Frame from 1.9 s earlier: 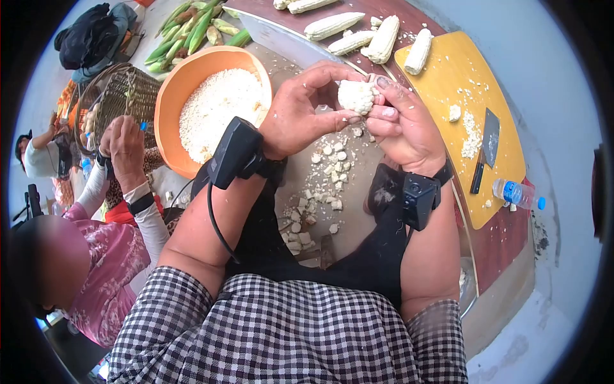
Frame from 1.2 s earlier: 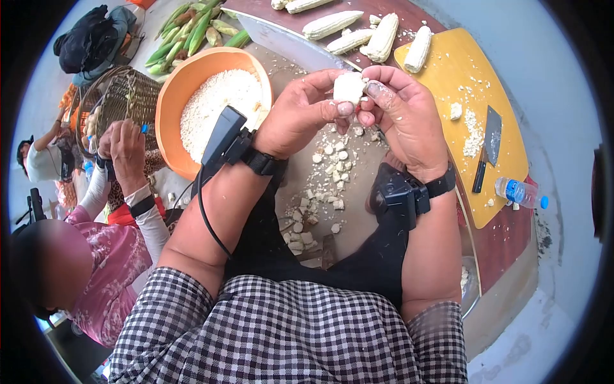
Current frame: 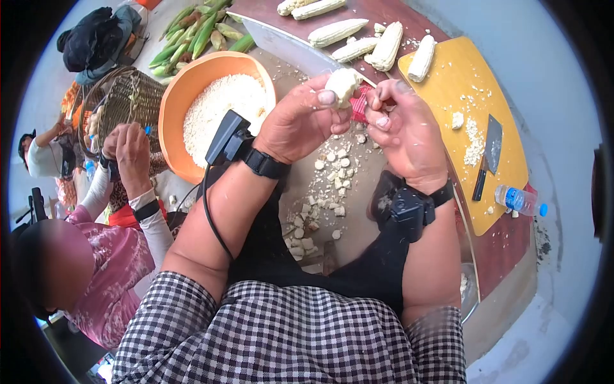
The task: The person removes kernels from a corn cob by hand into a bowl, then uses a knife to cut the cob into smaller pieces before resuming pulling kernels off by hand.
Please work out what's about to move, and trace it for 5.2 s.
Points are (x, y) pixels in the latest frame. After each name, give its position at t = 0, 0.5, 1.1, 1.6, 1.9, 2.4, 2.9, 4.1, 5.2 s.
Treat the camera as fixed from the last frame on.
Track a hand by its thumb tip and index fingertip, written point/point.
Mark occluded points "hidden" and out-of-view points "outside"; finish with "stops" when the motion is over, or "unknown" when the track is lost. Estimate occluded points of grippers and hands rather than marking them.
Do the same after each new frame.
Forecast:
short piece of white corn cob: (342, 85) (353, 96) (352, 118) (332, 85) (328, 93) (315, 86) (320, 89) (327, 92) (354, 100)
left hand: (328, 93)/(356, 79) (348, 108)/(363, 89) (328, 109)/(369, 114) (343, 99)/(357, 78) (358, 108)/(352, 88) (344, 96)/(337, 80) (348, 101)/(345, 86) (353, 107)/(351, 91) (360, 128)/(370, 77)
right hand: (403, 84)/(382, 93) (378, 93)/(375, 93) (386, 110)/(378, 105) (377, 100)/(371, 95) (371, 104)/(367, 103) (373, 105)/(371, 109) (364, 117)/(367, 101) (362, 105)/(363, 101) (373, 93)/(366, 98)

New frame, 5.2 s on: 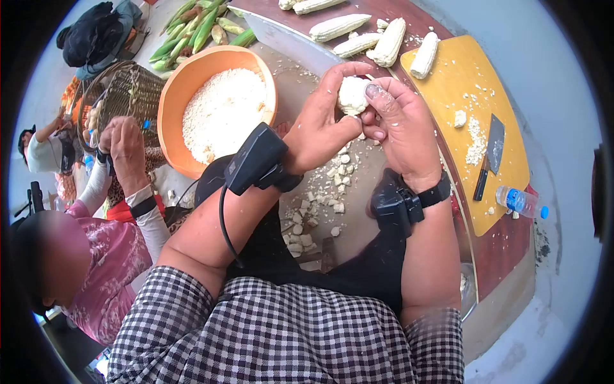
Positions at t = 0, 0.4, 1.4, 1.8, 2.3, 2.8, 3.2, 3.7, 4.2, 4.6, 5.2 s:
short piece of white corn cob: (354, 95) (365, 100) (362, 91) (364, 96) (364, 94) (362, 92) (362, 97) stops
left hand: (361, 124)/(371, 72) (372, 125)/(379, 79) (375, 115)/(373, 71) (372, 120)/(373, 71) (368, 118)/(368, 81) (367, 116)/(366, 78) (366, 121)/(367, 81) (366, 119)/(368, 77) (365, 119)/(366, 82) (368, 124)/(371, 87) (368, 124)/(371, 88)
right hand: (374, 88)/(367, 93) (391, 90)/(378, 88) (392, 85)/(374, 81) (392, 83)/(378, 86) (393, 83)/(376, 77) (392, 82)/(377, 76) (388, 88)/(378, 86) (385, 86)/(374, 87) (388, 86)/(376, 86) (386, 78)/(370, 85) (379, 83)/(369, 90)

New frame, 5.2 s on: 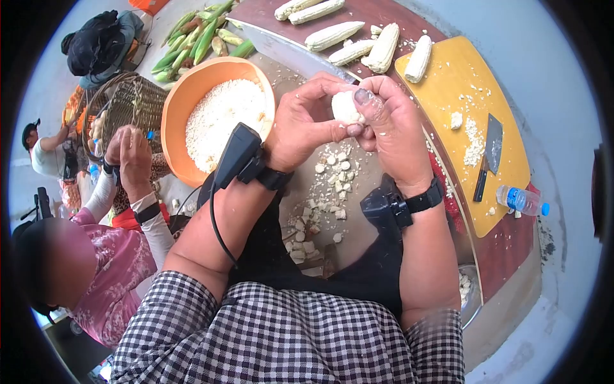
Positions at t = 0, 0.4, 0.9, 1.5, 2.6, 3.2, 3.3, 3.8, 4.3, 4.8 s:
short piece of white corn cob: (347, 107) (346, 107) (350, 108) (350, 103) (345, 93) (337, 82) (338, 86) (340, 101) (341, 109) (347, 109)
left hand: (356, 131)/(357, 95) (358, 131)/(358, 95) (360, 132)/(360, 93) (354, 125)/(358, 89) (351, 111)/(351, 75) (332, 85)/(346, 69) (334, 92)/(345, 73) (342, 113)/(350, 84) (348, 128)/(351, 91) (355, 127)/(353, 92)
right hand: (363, 91)/(356, 98) (364, 92)/(361, 97) (375, 85)/(360, 93) (380, 86)/(362, 89) (375, 77)/(353, 80) (361, 90)/(347, 77) (354, 95)/(345, 80) (362, 104)/(349, 89) (364, 110)/(349, 95) (369, 114)/(350, 95)

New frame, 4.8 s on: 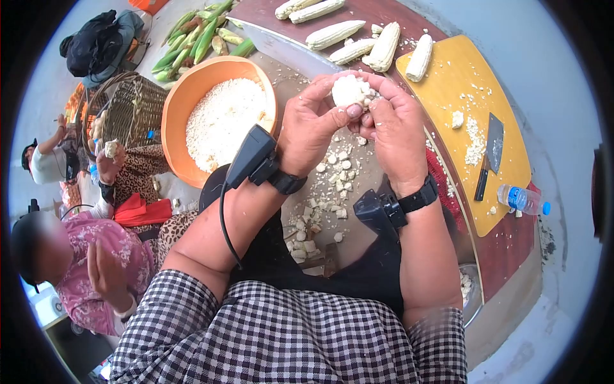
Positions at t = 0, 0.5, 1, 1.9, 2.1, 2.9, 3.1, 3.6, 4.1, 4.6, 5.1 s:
short piece of white corn cob: (350, 91) (347, 93) (348, 86) (349, 90) (352, 93) (357, 95) (351, 82) (347, 84) (342, 81) (346, 96) (346, 93)
right hand: (372, 96)/(353, 79) (365, 102)/(350, 79) (370, 85)/(354, 72) (370, 92)/(352, 75) (372, 92)/(354, 74) (374, 88)/(358, 79) (378, 79)/(361, 69) (357, 88)/(353, 75) (369, 78)/(347, 67) (362, 93)/(345, 83) (367, 94)/(344, 81)

